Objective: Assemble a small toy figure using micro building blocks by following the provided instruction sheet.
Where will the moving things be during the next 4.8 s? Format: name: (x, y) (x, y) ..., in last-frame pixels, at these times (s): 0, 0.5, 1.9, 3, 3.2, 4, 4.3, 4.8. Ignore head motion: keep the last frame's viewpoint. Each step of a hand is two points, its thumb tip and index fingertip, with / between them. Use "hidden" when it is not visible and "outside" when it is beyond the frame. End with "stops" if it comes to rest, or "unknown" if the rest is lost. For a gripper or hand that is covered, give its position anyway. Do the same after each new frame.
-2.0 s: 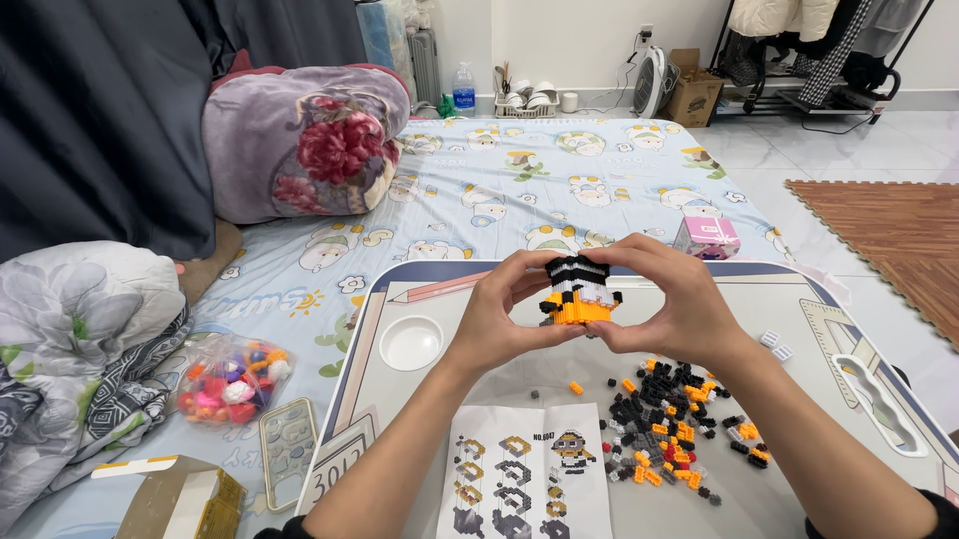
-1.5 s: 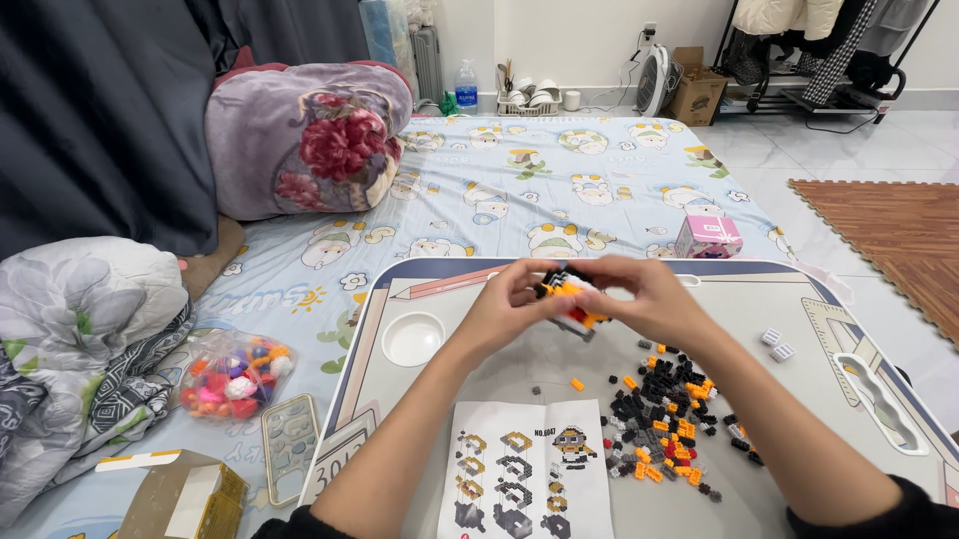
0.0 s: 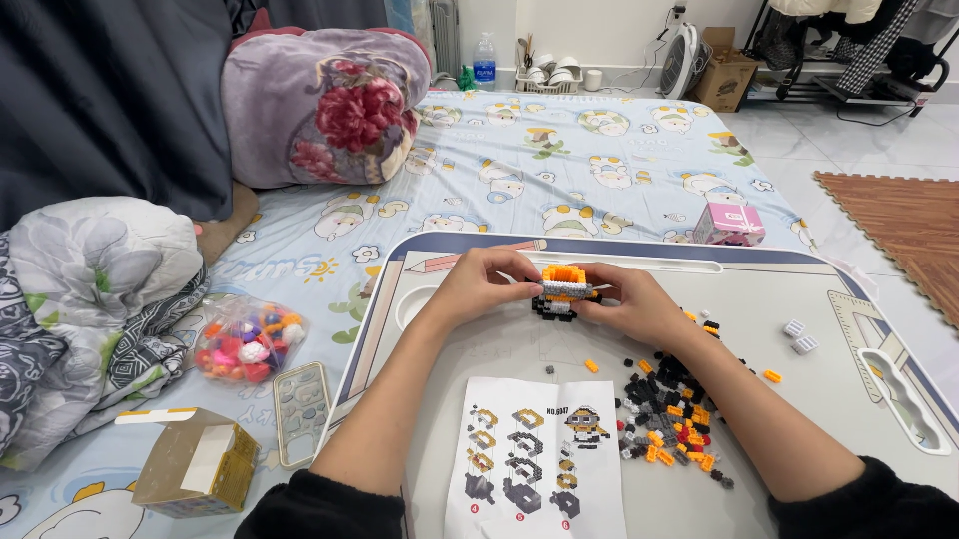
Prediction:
tiny gray block: (550, 368) (550, 368) hidden (557, 292) (557, 292) (549, 290) stops
left hand: (538, 296)/(541, 280) (545, 293)/(533, 240) (572, 308)/(567, 261) (581, 321)/(575, 269) (577, 321)/(573, 271) (579, 319)/(573, 273) (544, 298)/(546, 261) (542, 279)/(552, 295)
right hand: (570, 310)/(566, 267) (606, 311)/(602, 289) (550, 378)/(548, 368) (570, 297)/(566, 284) (572, 298)/(567, 285) (560, 293)/(558, 286) stops

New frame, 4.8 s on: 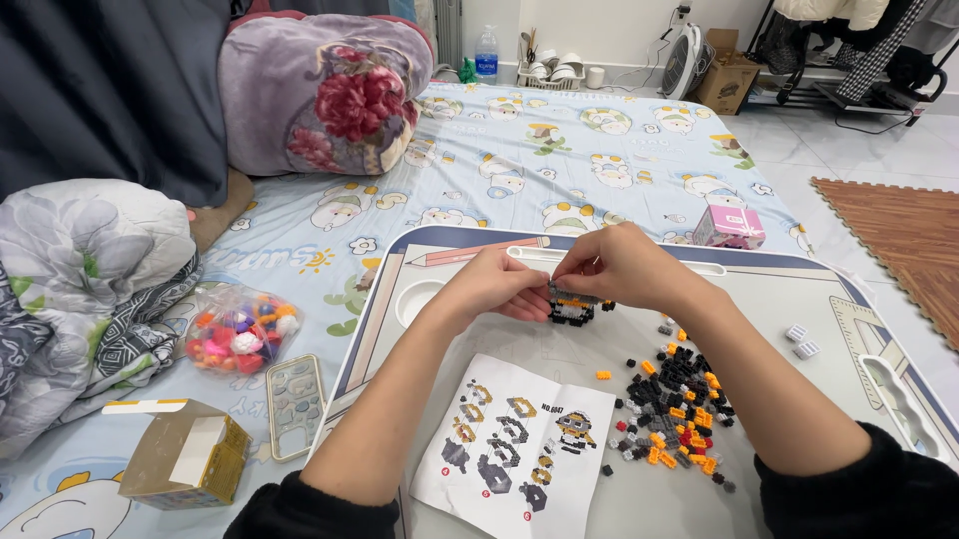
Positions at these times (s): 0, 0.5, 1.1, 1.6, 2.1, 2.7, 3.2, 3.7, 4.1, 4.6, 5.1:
white instruction sheet: (518, 446) (518, 446) (518, 446) (518, 446) (518, 446) (518, 446) (518, 446) (518, 446) (518, 446) (518, 446) (548, 456)
left hand: (546, 281)/(555, 298) (549, 280)/(559, 295) (557, 288)/(561, 297) (559, 293)/(559, 295) (565, 296)/(563, 297) (567, 298)/(563, 298) (565, 298)/(561, 298) (562, 298)/(561, 300) (566, 295)/(560, 303) (542, 320)/(522, 323) (507, 385)/(503, 367)
right hand: (561, 289)/(559, 281) (563, 289)/(558, 276) (568, 290)/(563, 279) (568, 286)/(564, 274) (565, 290)/(563, 277) (570, 287)/(566, 280) (569, 290)/(564, 281) (578, 286)/(572, 272) (655, 318)/(653, 326) (637, 345)/(638, 354) (619, 332)/(619, 329)

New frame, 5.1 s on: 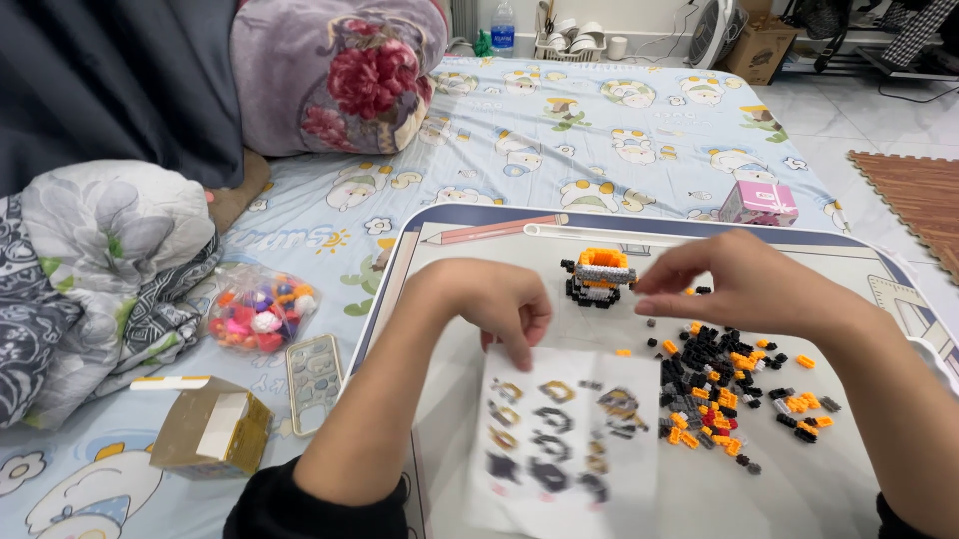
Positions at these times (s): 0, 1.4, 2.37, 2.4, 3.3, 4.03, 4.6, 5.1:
white instruction sheet: (566, 440) (753, 470) (757, 477) (758, 477) (840, 478) (854, 471) (830, 455) (797, 438)
left hand: (523, 367)/(520, 348) (680, 385)/(655, 343) (664, 417)/(656, 355) (660, 421)/(655, 354) (750, 501)/(819, 404) (721, 505)/(798, 416) (687, 423)/(768, 343) (623, 329)/(690, 280)
right hand: (641, 314)/(640, 310) (788, 398)/(704, 289) (803, 411)/(728, 308) (803, 411)/(728, 307) (899, 378)/(853, 309) (899, 360)/(877, 286) (906, 379)/(901, 282) (788, 301)/(801, 253)

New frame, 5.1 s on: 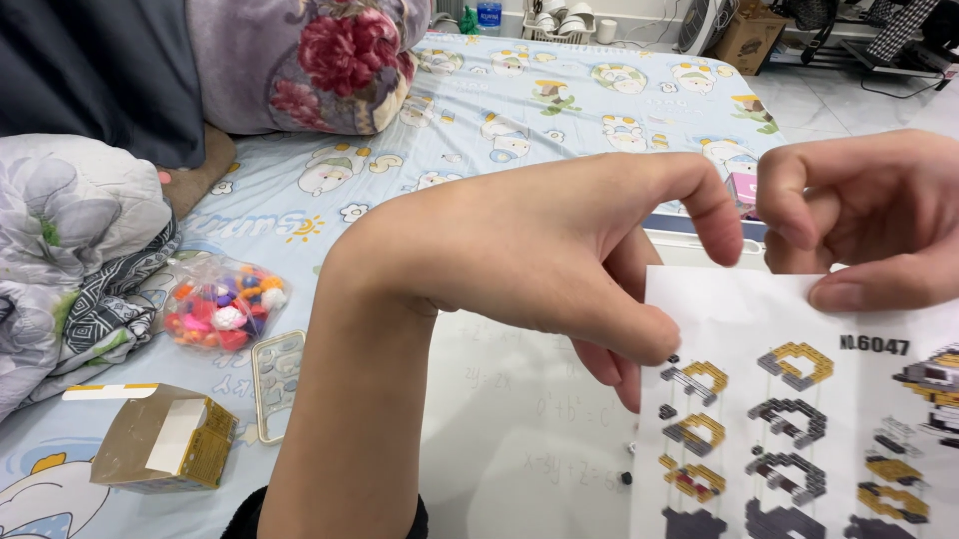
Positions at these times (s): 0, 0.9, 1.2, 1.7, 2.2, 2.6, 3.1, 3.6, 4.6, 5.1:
white instruction sheet: (824, 449) (843, 509) stops
left hand: (648, 335)/(715, 278) (685, 443)/(711, 465) (686, 444)/(730, 471) (683, 433)/(730, 468) (686, 432)/(721, 462) (690, 430)/(701, 455) (688, 428)/(715, 462) (687, 425)/(705, 456) (688, 424)/(701, 455) (685, 424)/(696, 445)
right hand: (807, 300)/(821, 250) (829, 417)/(888, 378) (835, 423)/(893, 375) (833, 416)/(884, 371) (843, 410)/(886, 366) (839, 411)/(880, 366) (841, 410)/(881, 365) (845, 413)/(885, 367) (842, 412)/(884, 369) (837, 410)/(878, 362)

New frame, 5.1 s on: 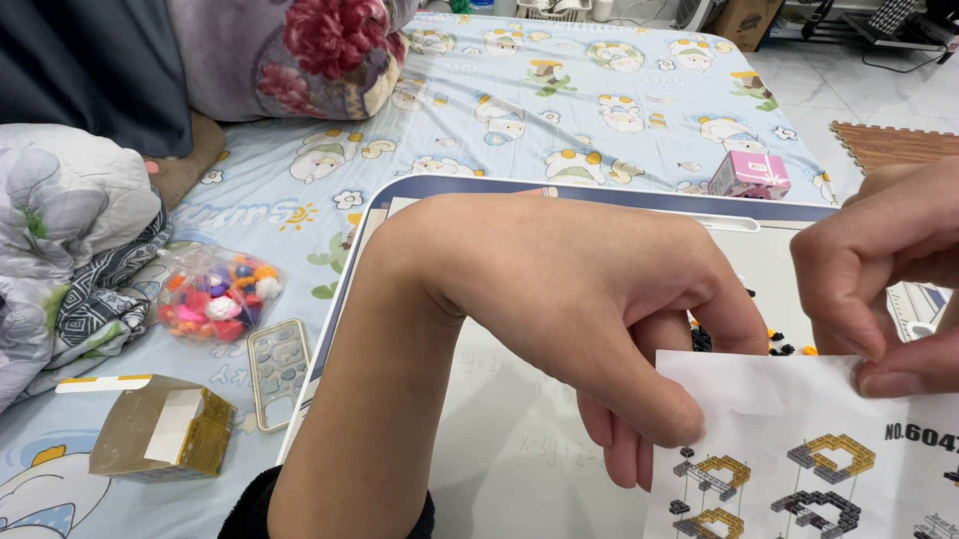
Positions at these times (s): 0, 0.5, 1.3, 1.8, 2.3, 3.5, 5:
white instruction sheet: (841, 496) (808, 488) (486, 356) (477, 374) stops
tiny black block: hidden hidden (647, 331) (614, 278) (580, 223) (583, 230) (579, 240)
left hand: (683, 419)/(694, 440) (646, 414)/(679, 434) (411, 321)/(419, 288) (415, 287)/(425, 262) (555, 253)/(558, 253) (458, 213)/(457, 227) (543, 227)/(535, 241)
right hand: (841, 397)/(885, 347) (837, 386)/(839, 357) (658, 318)/(650, 310) (635, 346)/(641, 340) (589, 231)/(580, 227) (597, 232)/(584, 228) (587, 250)/(579, 238)

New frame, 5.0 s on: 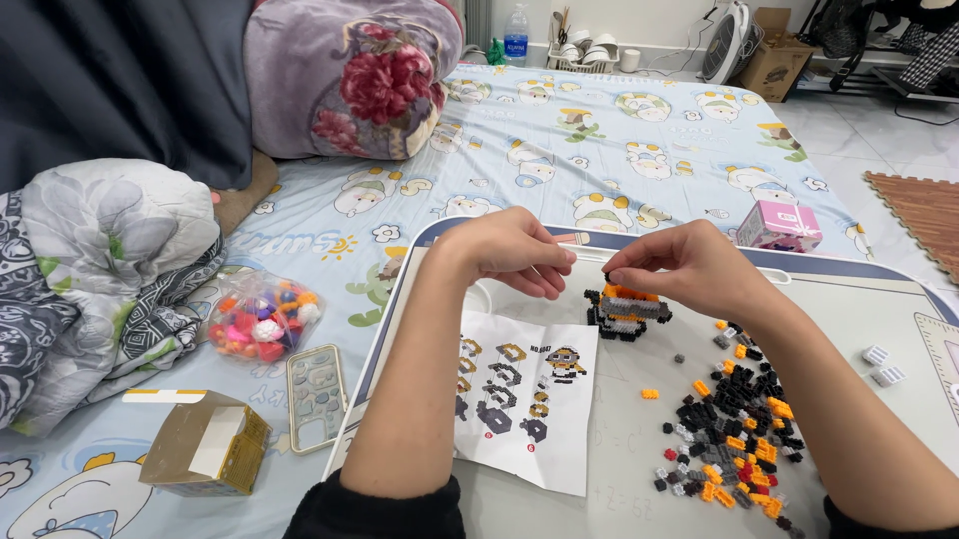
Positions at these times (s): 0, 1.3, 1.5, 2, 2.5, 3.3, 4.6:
orange, black and gray micro-block figure: (626, 310) (626, 310) (626, 310) (626, 310) (626, 310) (657, 306) (637, 303)
tiny black block: (608, 277) (603, 305) (602, 305) (607, 305) (609, 307) hidden hidden
left hand: (576, 264)/(567, 276) (594, 309)/(603, 290) (594, 309)/(604, 292) (597, 309)/(603, 285) (600, 312)/(608, 287) (591, 300)/(591, 297) (590, 310)/(592, 289)
right hand: (616, 287)/(608, 276) (603, 298)/(602, 296) (607, 301)/(602, 296) (609, 303)/(602, 295) (619, 304)/(608, 294) (641, 327)/(626, 280) (624, 311)/(621, 295)

